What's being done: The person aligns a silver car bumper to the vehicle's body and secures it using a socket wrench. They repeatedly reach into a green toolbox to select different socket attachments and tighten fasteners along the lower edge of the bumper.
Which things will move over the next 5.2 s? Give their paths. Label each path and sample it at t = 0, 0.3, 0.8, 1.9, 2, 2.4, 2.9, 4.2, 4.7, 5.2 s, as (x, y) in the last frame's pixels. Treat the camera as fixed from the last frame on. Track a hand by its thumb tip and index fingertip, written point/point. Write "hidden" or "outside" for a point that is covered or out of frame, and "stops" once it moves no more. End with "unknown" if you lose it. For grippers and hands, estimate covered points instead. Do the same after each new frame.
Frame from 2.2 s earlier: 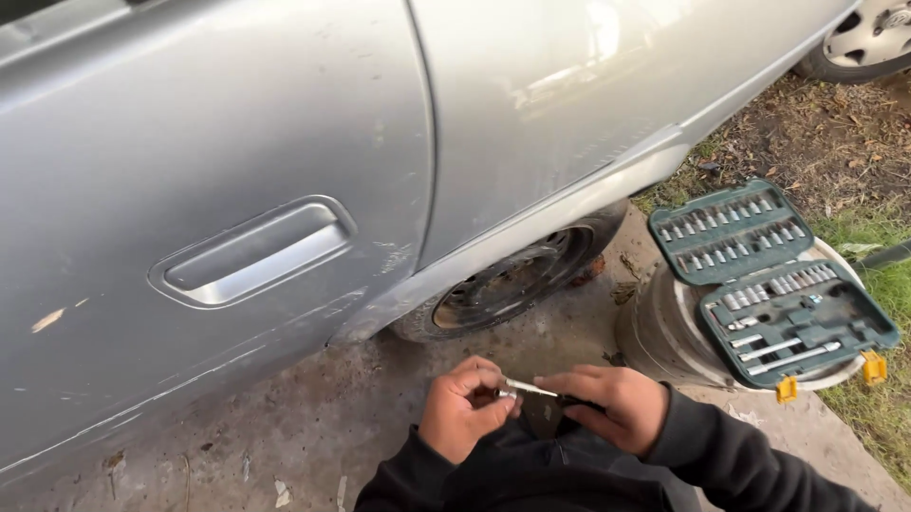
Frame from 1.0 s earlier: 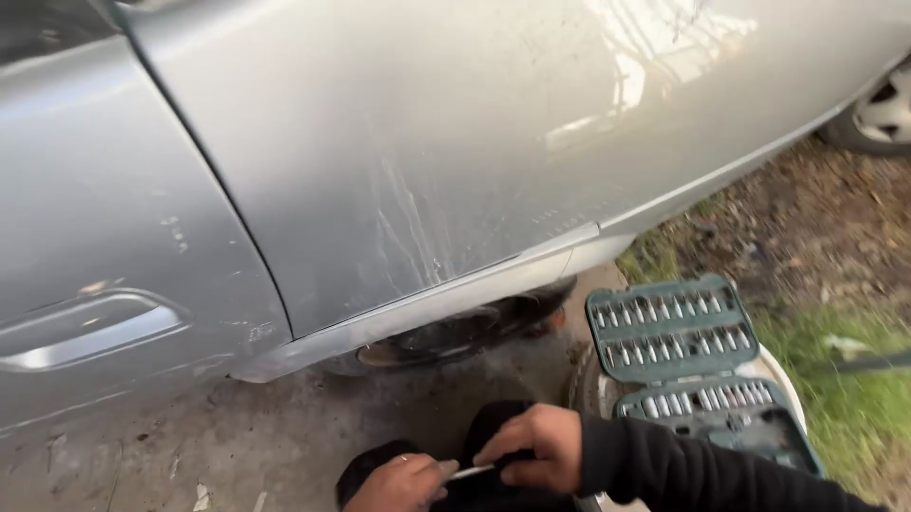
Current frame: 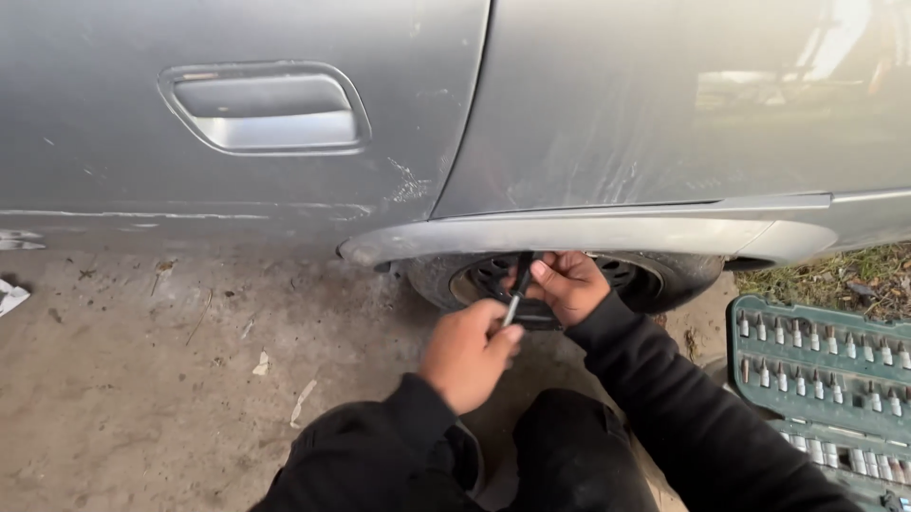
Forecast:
black-handled folding key tool: (521, 284) (527, 277) hidden (522, 309) (539, 346) (802, 435) (823, 458) (860, 490) stops
chrome ratchet wrench: hidden hidden hidden hidden hidden hidden hidden outside outside (805, 503)
small chrome bit socket: hidden hidden hidden hidden hidden hidden (475, 383) hidden outside hidden
left hand: (518, 333)/(513, 327) (500, 306)/(512, 306) (483, 255)/(491, 257) (496, 333)/(498, 316) (504, 368)/(513, 349) (442, 420)/(439, 418) (486, 399)/(490, 376) unknown
right hand: (534, 266)/(534, 252) (541, 280)/(553, 256) (549, 262)/(556, 246) (533, 316)/(531, 274) (550, 333)/(537, 308) (789, 438)/(801, 426) (843, 477)/(847, 460) outside outside (749, 503)/(767, 490)

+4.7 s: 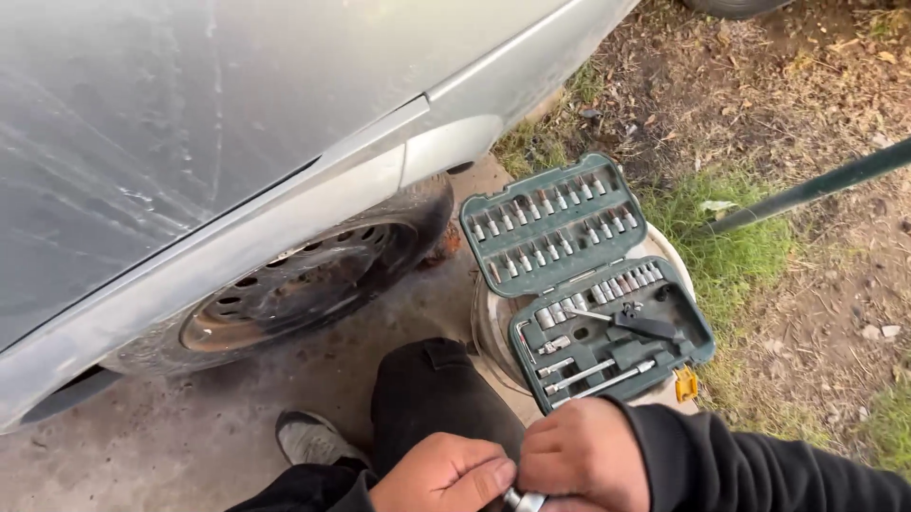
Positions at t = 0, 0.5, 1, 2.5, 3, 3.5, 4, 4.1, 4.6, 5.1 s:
chrome ratchet wrench: (530, 501) (532, 410) (595, 201) (317, 401) (310, 411) (309, 411) (271, 362) (247, 338) (231, 291) (230, 308)
small chrome bit socket: (510, 495) hidden hidden (255, 435) (259, 424) (254, 404) (249, 385) (231, 360) hidden hidden
left hand: (501, 476)/(479, 502) (482, 429)/(477, 444) (339, 434)/(357, 451) (254, 452)/(254, 420) (262, 436)/(260, 416) (267, 434)/(278, 443) (228, 385)/(264, 419) (213, 364)/(256, 395) (167, 321)/(134, 302) (185, 306)/(157, 287)
right hand: (539, 505)/(541, 491) (495, 437)/(496, 421) (583, 230)/(594, 230) (313, 381)/(322, 398) (310, 382)/(306, 414) (319, 433)/(314, 412) (279, 381)/(270, 355) (256, 356)/(248, 333) (223, 279)/(224, 282) (207, 275)/(215, 292)

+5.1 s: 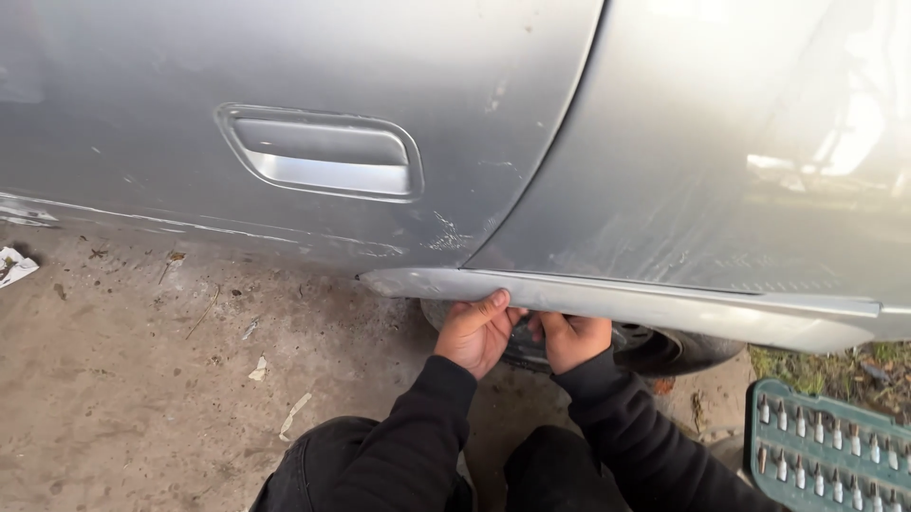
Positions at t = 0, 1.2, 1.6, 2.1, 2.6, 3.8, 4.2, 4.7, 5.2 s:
chrome ratchet wrench: (538, 324) (537, 333) (529, 335) (533, 330) hidden (562, 335) (509, 333) (546, 334) (592, 335)
left hand: (507, 299)/(496, 272) (514, 299)/(496, 267) (516, 307)/(499, 279) (507, 306)/(503, 285) (515, 305)/(498, 273) (504, 309)/(499, 281) (512, 308)/(499, 310) (510, 305)/(503, 306) (510, 306)/(506, 305)
right hand: (546, 293)/(532, 305) (529, 310)/(528, 297) (527, 313)/(529, 295) (527, 333)/(538, 325) (502, 328)/(505, 319) (547, 329)/(565, 326) (484, 352)/(496, 330) (585, 332)/(580, 331) (610, 328)/(612, 326)

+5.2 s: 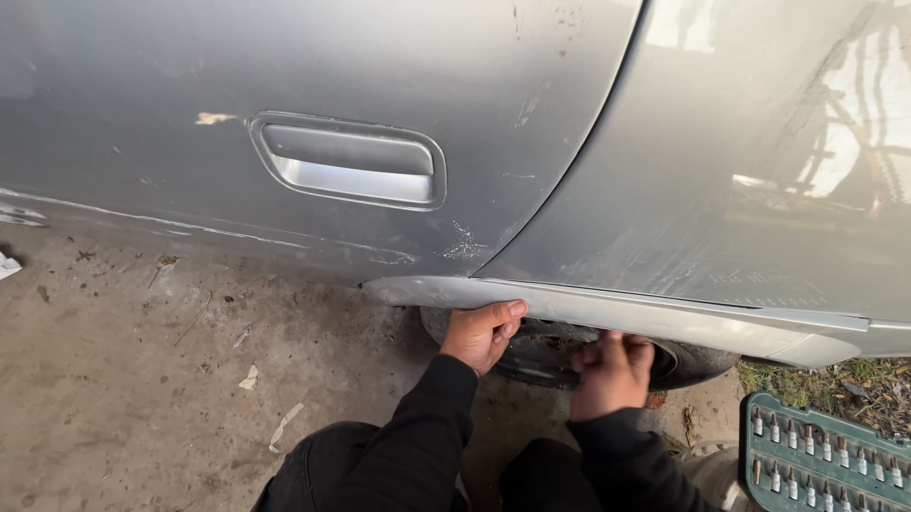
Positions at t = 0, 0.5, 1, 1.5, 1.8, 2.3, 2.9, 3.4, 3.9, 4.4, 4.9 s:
left hand: (516, 310)/(511, 309) (514, 310)/(509, 309) (520, 307)/(518, 314) (525, 298)/(521, 311) (522, 299)/(520, 310) (496, 305)/(489, 302) (492, 310)/(501, 294) (503, 316)/(484, 321) (508, 320)/(501, 334) (507, 321)/(501, 332) (503, 324)/(504, 320)
right hand: (613, 331)/(615, 329) (577, 338)/(576, 333) (530, 323)/(511, 330) (524, 319)/(510, 326) (629, 324)/(628, 331) (578, 324)/(573, 330) (581, 344)/(577, 344) (557, 354)/(551, 343) (544, 339)/(529, 344) (529, 337)/(508, 337) (528, 343)/(508, 331)

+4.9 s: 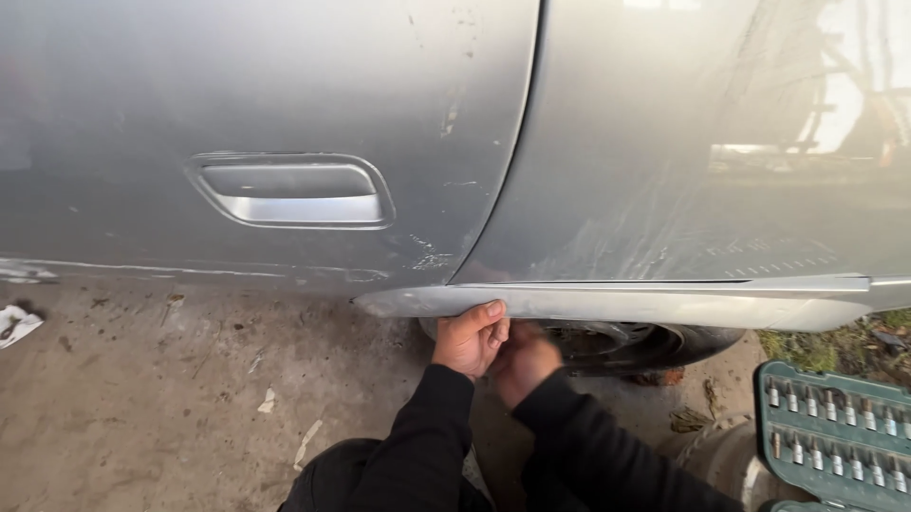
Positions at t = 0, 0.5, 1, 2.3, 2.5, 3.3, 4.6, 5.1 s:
left hand: (495, 312)/(496, 308) (496, 314)/(497, 313) (499, 314)/(496, 322) (501, 307)/(484, 332) (499, 312)/(490, 309) (492, 313)/(484, 314) (494, 314)/(485, 325) (498, 312)/(482, 327)
right hand: (527, 329)/(506, 319) (527, 331)/(506, 324) (533, 330)/(506, 328) (541, 327)/(534, 328) (629, 322)/(624, 321) (592, 323)/(591, 320) (577, 328)/(567, 321) (545, 330)/(535, 331)

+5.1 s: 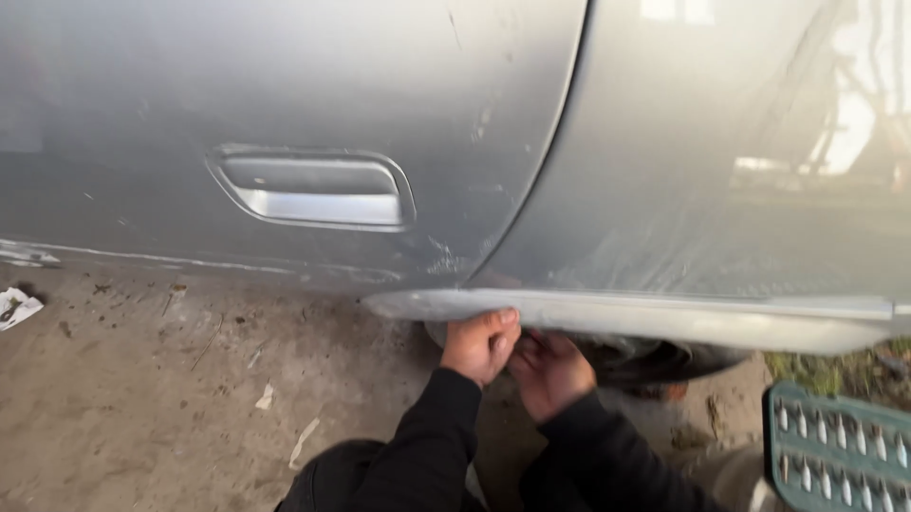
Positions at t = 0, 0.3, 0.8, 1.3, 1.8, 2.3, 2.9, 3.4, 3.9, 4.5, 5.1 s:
chrome ratchet wrench: hidden hidden hidden hidden (574, 346) hidden hidden (557, 344) (590, 344) (585, 380) (606, 407)
left hand: (512, 312)/(495, 326) (512, 315)/(500, 319) (513, 316)/(504, 321) (505, 315)/(504, 318) (509, 319)/(500, 309) (519, 319)/(499, 342) (519, 316)/(495, 344) (520, 316)/(493, 349) (513, 317)/(502, 297) (521, 310)/(513, 292) (501, 317)/(498, 310)
right hand: (556, 333)/(545, 333) (579, 338)/(572, 330) (567, 341)/(551, 332) (600, 335)/(595, 328) (592, 337)/(587, 339) (541, 339)/(519, 336) (523, 336)/(505, 333) (571, 328)/(571, 337) (609, 338)/(610, 344) (606, 386)/(599, 389) (633, 430)/(637, 439)

